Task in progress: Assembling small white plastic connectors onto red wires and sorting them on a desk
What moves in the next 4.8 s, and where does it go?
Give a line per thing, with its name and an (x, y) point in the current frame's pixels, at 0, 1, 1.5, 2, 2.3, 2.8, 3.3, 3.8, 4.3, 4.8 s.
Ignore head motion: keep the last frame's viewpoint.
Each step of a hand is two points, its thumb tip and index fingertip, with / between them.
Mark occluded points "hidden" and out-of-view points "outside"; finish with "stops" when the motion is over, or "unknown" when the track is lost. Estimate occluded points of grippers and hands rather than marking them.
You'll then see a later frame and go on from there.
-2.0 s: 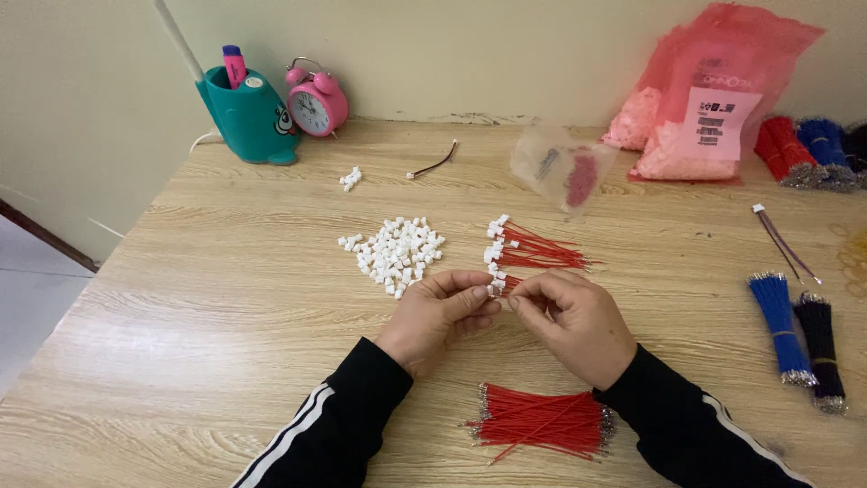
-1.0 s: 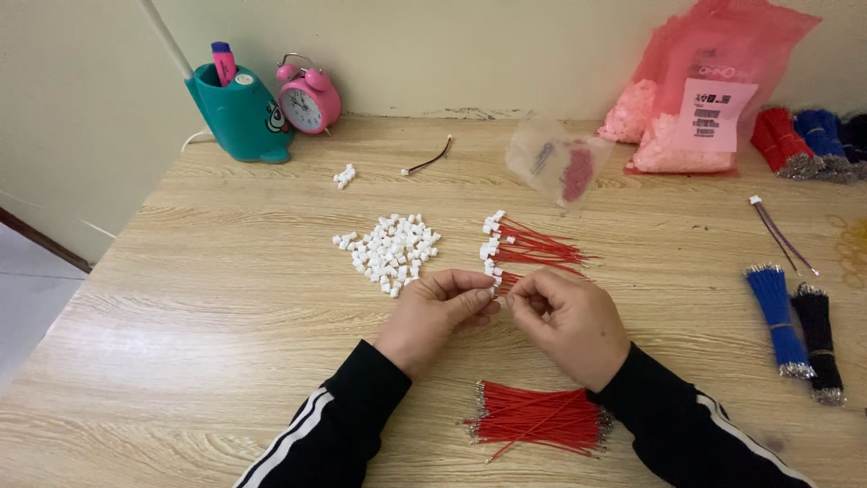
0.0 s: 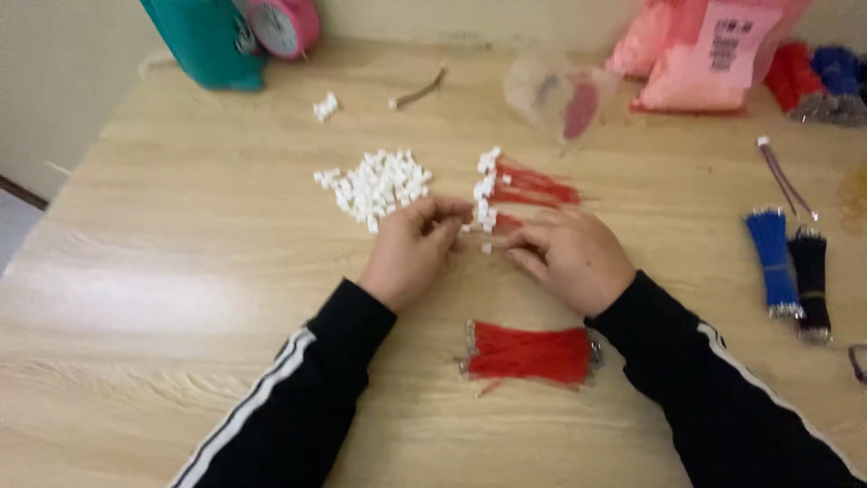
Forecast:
small bunch of red wires: hidden hidden hidden hidden hidden (516, 320) (518, 312) (516, 305) (510, 299) (534, 247)
large bundle of red wires: (531, 354) (518, 350) (525, 357) (530, 354) (534, 359) (536, 364) (540, 370) (539, 371) (541, 373) (537, 378)
left hand: (455, 224)/(467, 209) (466, 289)/(477, 273) (519, 396)/(499, 367) (505, 367)/(495, 375) (510, 372)/(501, 378) (509, 372)/(497, 376) (515, 372)/(505, 376) (512, 368)/(509, 374) (513, 367)/(507, 379) (509, 374)/(510, 336)
right hand: (510, 254)/(508, 245) (521, 373)/(530, 346) (525, 337)/(532, 325) (555, 375)/(560, 360) (549, 342)/(556, 322) (520, 317)/(524, 313) (515, 338)/(521, 310) (521, 320)/(525, 309) (526, 307)/(530, 293) (543, 264)/(551, 257)

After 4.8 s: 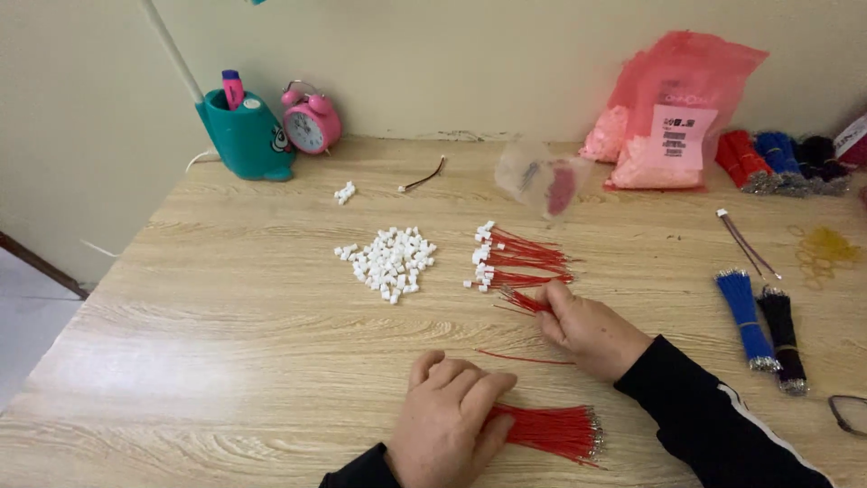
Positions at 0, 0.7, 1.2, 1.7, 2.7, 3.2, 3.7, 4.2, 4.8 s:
small bunch of red wires: (531, 304) (516, 313) (511, 315) (517, 299) (527, 268) (523, 274) stops
left hand: (511, 419)/(510, 382) (461, 345)/(452, 304) (473, 270)/(491, 254) (493, 273)/(506, 271) (448, 276)/(441, 255) (433, 237)/(436, 224) (446, 287)/(448, 279) (471, 277)/(477, 268) (485, 290)/(486, 283)
right hand: (540, 319)/(547, 312) (515, 330)/(533, 329) (516, 321)/(504, 318) (496, 310)/(492, 309) (514, 274)/(504, 261) (513, 285)/(509, 275) (512, 285)/(505, 278) (506, 281)/(502, 282) (501, 284)/(498, 284)

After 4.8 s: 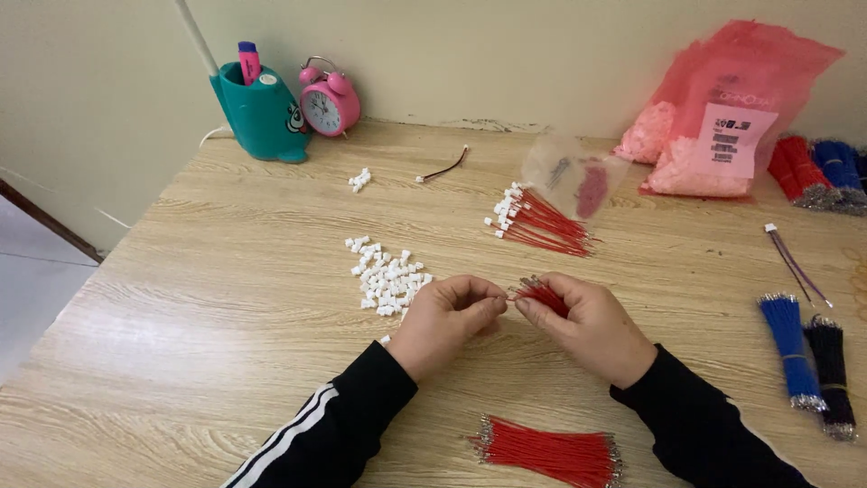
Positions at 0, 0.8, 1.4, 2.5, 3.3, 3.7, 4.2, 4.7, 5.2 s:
white plastic connector: hidden (501, 295) (506, 297) (485, 275) stops
left hand: (503, 306)/(505, 298) (491, 292)/(499, 288) (499, 297)/(501, 294) (459, 295)/(453, 278) (503, 298)/(503, 289) (501, 293)/(507, 293) (488, 280)/(498, 283) (487, 282)/(499, 284) (497, 288)/(503, 292)

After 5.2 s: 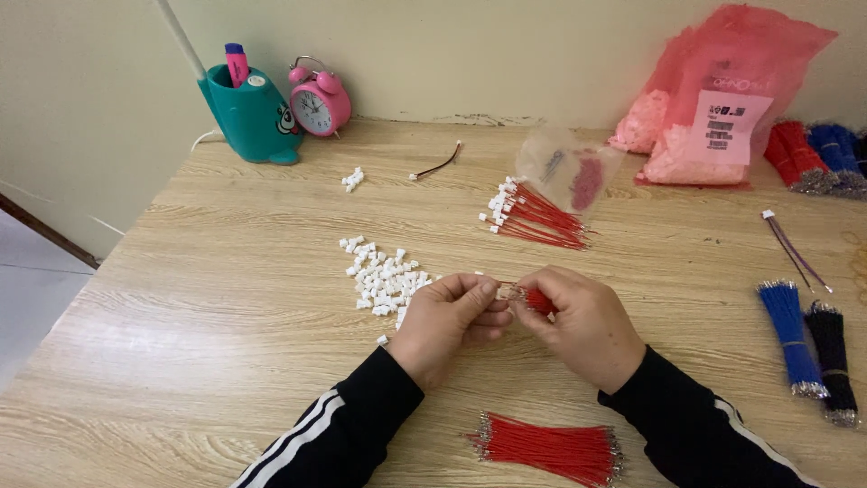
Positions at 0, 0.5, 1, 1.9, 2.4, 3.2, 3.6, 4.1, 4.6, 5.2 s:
small bunch of red wires: (536, 300) (540, 286) (553, 267) (585, 243) (564, 254) (541, 275) (539, 288) stops
white plastic connector: (497, 290) (507, 283) (517, 275) (500, 274) (492, 273) (489, 263) stops
red wire: (508, 297) (512, 293) (542, 309) (540, 305) (526, 263) (534, 262) stops
left hand: (492, 284)/(498, 288) (495, 281)/(496, 283) (451, 266)/(459, 256) (514, 285)/(512, 280) (492, 285)/(486, 267) (434, 264)/(434, 259) (450, 287)/(447, 277) (491, 301)/(494, 285) (480, 286)/(488, 278) (485, 293)/(493, 281)
right hand: (518, 304)/(518, 295) (527, 286)/(519, 281) (537, 270)/(541, 264) (572, 245)/(552, 253) (552, 258)/(538, 262) (522, 274)/(517, 282) (514, 299)/(512, 290) (515, 305)/(512, 294) (512, 291)/(504, 288) (519, 301)/(524, 310)

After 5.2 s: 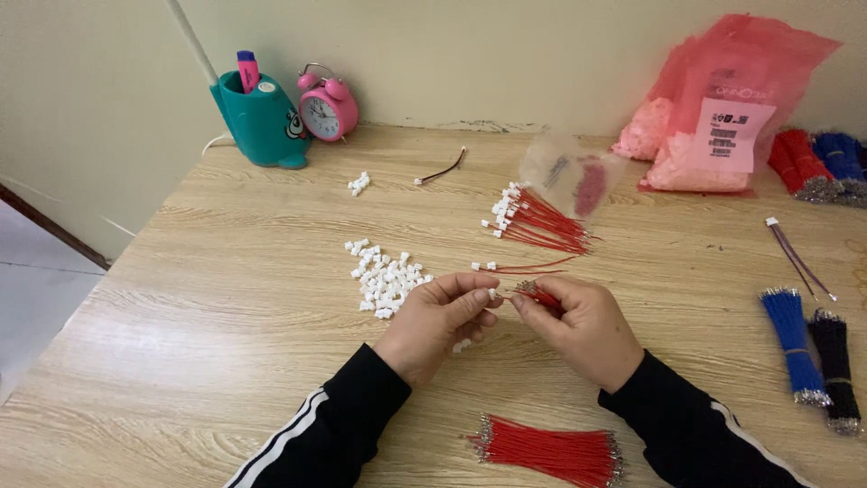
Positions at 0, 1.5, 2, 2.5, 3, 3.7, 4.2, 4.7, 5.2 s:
small bunch of red wires: (542, 297) (538, 303) (538, 298) (542, 292) (607, 245) (566, 270) (544, 291) stops
red wire: (508, 298) hidden hidden (511, 288) (522, 278) (506, 290) stops
left hand: (486, 295)/(495, 284) (494, 288)/(499, 281) (498, 290)/(505, 282) (496, 288)/(501, 279) (484, 277)/(487, 272) (478, 357)/(466, 338) (470, 339)/(459, 333) (491, 306)/(494, 288) (498, 305)/(498, 294)
right hand: (519, 304)/(525, 313) (514, 301)/(508, 284) (513, 296)/(507, 289) (515, 289)/(509, 284) (590, 236)/(582, 252) (547, 268)/(532, 271) (518, 293)/(515, 294) (512, 301)/(509, 298) (514, 301)/(511, 299)

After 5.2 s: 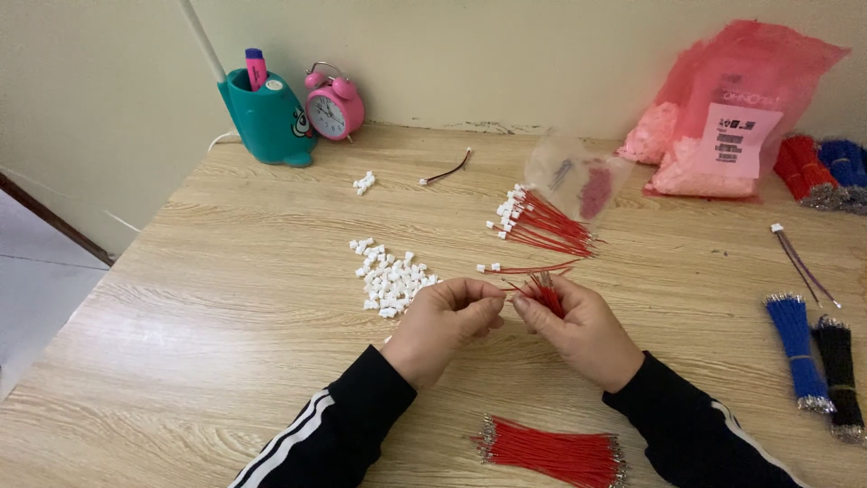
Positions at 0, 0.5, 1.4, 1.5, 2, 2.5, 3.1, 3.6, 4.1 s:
small bunch of red wires: (546, 294) (546, 295) (546, 297) (545, 297) (544, 299) (539, 307) (590, 259) (547, 289) (548, 294)
red wire: hidden hidden hidden hidden (510, 298) (512, 299) (531, 285) (510, 289) (510, 289)
left hand: (503, 305)/(503, 294) (492, 296)/(497, 281) (485, 286)/(494, 281) (487, 286)/(494, 282) (490, 289)/(497, 283) (497, 297)/(501, 290) (489, 289)/(488, 282) (421, 333)/(425, 312) (451, 303)/(447, 300)
right hand: (519, 301)/(516, 299) (518, 306)/(517, 298) (513, 302)/(511, 290) (516, 305)/(516, 294) (517, 303)/(521, 296) (517, 314)/(517, 300) (568, 259)/(557, 251) (528, 291)/(521, 294) (523, 297)/(522, 296)

